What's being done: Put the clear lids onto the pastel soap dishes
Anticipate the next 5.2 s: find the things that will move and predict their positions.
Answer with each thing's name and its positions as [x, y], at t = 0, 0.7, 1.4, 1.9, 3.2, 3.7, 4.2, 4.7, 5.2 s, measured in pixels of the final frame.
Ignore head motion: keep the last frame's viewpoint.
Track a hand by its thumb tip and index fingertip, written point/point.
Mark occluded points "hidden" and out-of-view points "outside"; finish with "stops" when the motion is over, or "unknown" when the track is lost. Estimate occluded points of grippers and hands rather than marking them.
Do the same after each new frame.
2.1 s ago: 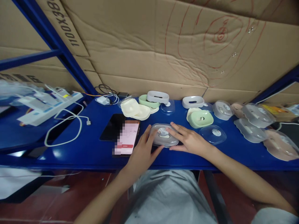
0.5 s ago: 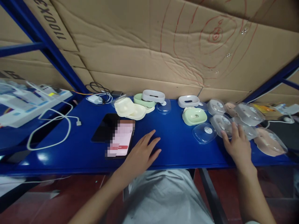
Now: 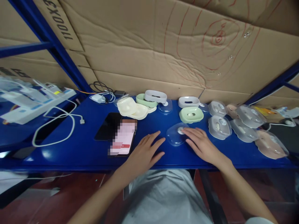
clear lid with sticker: [178, 134] [152, 130] [152, 130] [152, 130] [152, 129] [165, 130] [171, 135] [169, 136] [168, 134]
green soap dish insert: [192, 114] [184, 120] [181, 123] [174, 135] [173, 141] [172, 141] [173, 142] [169, 139] [167, 137]
cream soap dish base: hidden hidden [173, 149] [164, 148] [169, 151] [169, 151] hidden hidden hidden
left hand: [162, 153]/[165, 140] [165, 157]/[169, 147] [168, 167]/[171, 155] [163, 156]/[166, 143] [155, 143]/[158, 132] [156, 143]/[161, 132] [171, 153]/[171, 141] [165, 148]/[170, 142] [163, 146]/[168, 140]
right hand: [188, 140]/[182, 130] [182, 129]/[179, 121] [182, 133]/[177, 125] [174, 147]/[169, 138] [176, 148]/[174, 143] [172, 151]/[172, 139] [176, 154]/[170, 129] [173, 150]/[169, 130] [171, 148]/[168, 131]

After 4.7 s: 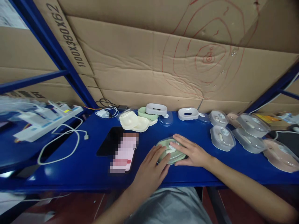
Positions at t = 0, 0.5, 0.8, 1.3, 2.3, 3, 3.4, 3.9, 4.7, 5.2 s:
clear lid with sticker: [171, 150] [169, 147] [170, 143] [187, 134] [203, 132] stops
green soap dish insert: [171, 153] [169, 150] [170, 146] [186, 137] [203, 134] stops
grey soap dish insert: [188, 114] [188, 114] [188, 114] [188, 114] [176, 126] [173, 124] [170, 127] [173, 126] [171, 143] [174, 134]
cream soap dish base: [129, 120] [129, 120] [129, 120] [128, 117] [128, 120] [147, 127] [149, 131] [158, 137] [147, 117] [165, 151]
cream soap dish base: [141, 124] [141, 124] [141, 124] [141, 124] [141, 124] [156, 131] [156, 135] [163, 142] [160, 130] [160, 130]
left hand: [167, 163]/[171, 156] [165, 161]/[170, 154] [162, 154]/[171, 147] [142, 122]/[143, 121] [140, 129]/[143, 126] [152, 145]/[160, 141] [150, 147]/[159, 135] [149, 140]/[153, 134] [147, 123]/[142, 122] [155, 163]/[158, 156]
right hand: [176, 165]/[171, 143] [174, 162]/[169, 144] [179, 152]/[172, 138] [190, 135]/[185, 127] [177, 132]/[172, 131] [170, 131]/[168, 123] [170, 137]/[166, 129] [173, 134]/[171, 126] [172, 148]/[167, 142] [176, 140]/[172, 133]

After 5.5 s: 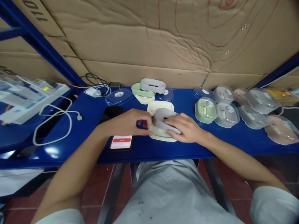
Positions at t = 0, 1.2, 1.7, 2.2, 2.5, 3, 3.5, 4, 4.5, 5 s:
grey soap dish insert: [166, 120] [162, 127] [161, 128] [158, 125] [156, 125] [163, 127] [163, 127] [161, 130] [159, 130] [157, 131]
clear lid with sticker: [204, 94] [188, 95] [177, 94] [160, 122] [158, 123] [164, 124] [164, 124] [161, 127] [160, 127] [158, 128]
left hand: [153, 134]/[148, 130] [156, 134]/[159, 125] [155, 138]/[161, 116] [156, 138]/[158, 103] [154, 139]/[160, 106] [158, 139]/[165, 108] [156, 137]/[159, 120] [150, 139]/[153, 121] [156, 139]/[160, 129] [151, 139]/[158, 129]
right hand: [168, 133]/[162, 124] [181, 102]/[179, 93] [171, 103]/[171, 88] [156, 134]/[158, 116] [153, 136]/[153, 122] [161, 133]/[157, 117] [170, 138]/[163, 116] [168, 138]/[159, 122] [167, 138]/[159, 122] [166, 137]/[157, 123]

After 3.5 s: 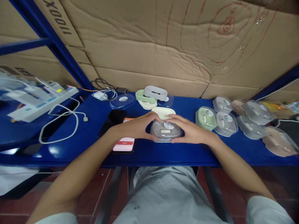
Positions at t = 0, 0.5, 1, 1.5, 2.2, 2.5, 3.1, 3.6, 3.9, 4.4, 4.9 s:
grey soap dish insert: [166, 131] [163, 133] [163, 133] [161, 134] [172, 133] [170, 134] [189, 114] [192, 106] stops
cream soap dish base: [164, 113] [164, 113] [164, 113] [164, 113] [164, 113] [164, 117] [160, 118] [162, 121] [165, 124] [161, 125] [163, 130]
clear lid with sticker: [166, 129] [163, 132] [163, 132] [161, 132] [172, 131] [170, 132] [189, 112] [193, 104] stops
clear lid with sticker: [122, 101] [122, 101] [122, 101] [122, 101] [122, 101] [122, 101] [122, 101] [122, 101] [123, 101] [127, 99] [133, 98]
left hand: [157, 141]/[161, 124] [152, 143]/[155, 125] [157, 143]/[161, 133] [152, 142]/[160, 133] [156, 130]/[160, 122] [154, 127]/[154, 124] [153, 129]/[148, 128] [147, 112]/[148, 109] [129, 104]/[123, 96] [128, 106]/[128, 98] [132, 101]/[132, 94]
right hand: [171, 143]/[165, 122] [169, 143]/[161, 127] [168, 142]/[161, 127] [167, 142]/[159, 127] [192, 131]/[171, 126] [170, 148]/[161, 135] [185, 124]/[185, 122] [167, 135]/[161, 126] [169, 134]/[163, 129] [166, 136]/[159, 132] [166, 138]/[159, 133]

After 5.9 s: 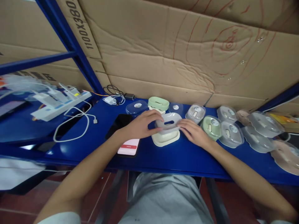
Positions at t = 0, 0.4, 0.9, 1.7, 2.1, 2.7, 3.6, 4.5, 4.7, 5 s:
grey soap dish insert: [168, 123] [166, 132] [166, 131] [161, 127] [161, 126] [165, 128] [167, 132] [172, 117] [173, 116] [180, 110]
clear lid with sticker: [176, 109] [176, 109] [176, 109] [177, 111] [180, 119] [166, 125] [167, 129] [173, 115] [173, 115] [180, 108]
cream soap dish base: [156, 110] [156, 110] [156, 110] [156, 110] [156, 110] [156, 110] [156, 110] [158, 113] [157, 113] [162, 117]
left hand: [162, 128]/[163, 123] [162, 144]/[162, 136] [160, 142]/[163, 138] [159, 135]/[155, 132] [157, 136]/[155, 132] [160, 136]/[166, 116] [162, 140]/[167, 126] [154, 121]/[155, 111] [155, 124]/[156, 114] [159, 133]/[161, 127]
right hand: [181, 130]/[175, 126] [174, 141]/[171, 135] [173, 141]/[168, 135] [175, 128]/[175, 115] [178, 128]/[180, 124] [175, 138]/[172, 128] [173, 142]/[167, 131] [181, 128]/[173, 120] [175, 133]/[169, 123] [180, 126]/[178, 115]

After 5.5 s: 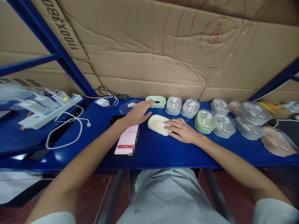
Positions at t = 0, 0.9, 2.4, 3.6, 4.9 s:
grey soap dish insert: [174, 106] [174, 106] [174, 106] [174, 106] [168, 116]
clear lid with sticker: [174, 104] [174, 104] [174, 104] [174, 104] [168, 113]
green soap dish insert: [156, 101] [159, 120] [157, 126] [158, 123] [152, 113]
cream soap dish base: [160, 124] [161, 130] [157, 134] hidden hidden
clear lid with sticker: [129, 107] [129, 107] [147, 113] [158, 120] [142, 106]
left hand: [152, 112]/[155, 103] [154, 129]/[156, 127] [147, 118]/[147, 109] [157, 132]/[159, 112] [154, 118]/[155, 112]
right hand: [169, 134]/[164, 129] [170, 133]/[165, 123] [170, 133]/[165, 120] [170, 131]/[167, 115] [171, 118]/[169, 110]

